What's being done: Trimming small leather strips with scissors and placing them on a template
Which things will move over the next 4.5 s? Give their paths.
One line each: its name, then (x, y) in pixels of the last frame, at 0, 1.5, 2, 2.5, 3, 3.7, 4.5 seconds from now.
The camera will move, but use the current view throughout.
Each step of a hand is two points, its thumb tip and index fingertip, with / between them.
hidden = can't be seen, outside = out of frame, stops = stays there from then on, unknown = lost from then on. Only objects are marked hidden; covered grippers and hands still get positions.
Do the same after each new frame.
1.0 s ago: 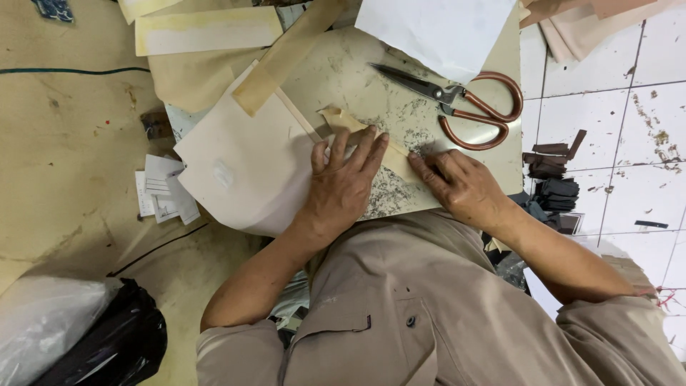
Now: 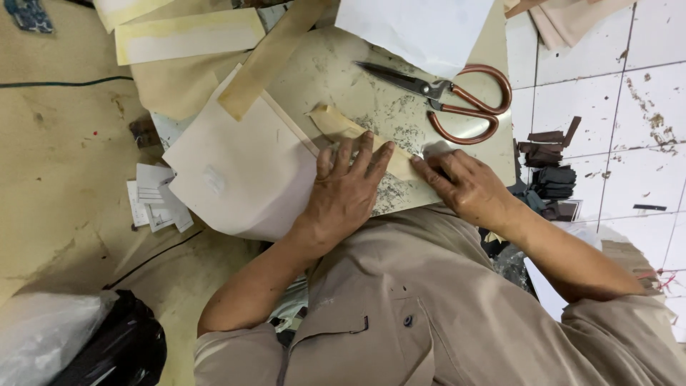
tan leather strip: (390, 159) (389, 149) (386, 152) (371, 149) (366, 145) (373, 148) (352, 122)
left hand: (373, 182)/(391, 147) (389, 191)/(412, 157) (392, 188)/(405, 151) (360, 161)/(348, 119) (334, 123)/(329, 119) (351, 141)/(345, 118) (327, 165)/(326, 161)
right hand: (429, 178)/(412, 162) (434, 181)/(423, 169) (431, 181)/(419, 169) (429, 183)/(421, 170) (432, 184)/(420, 173) (437, 181)/(427, 172) (464, 170)/(459, 136)

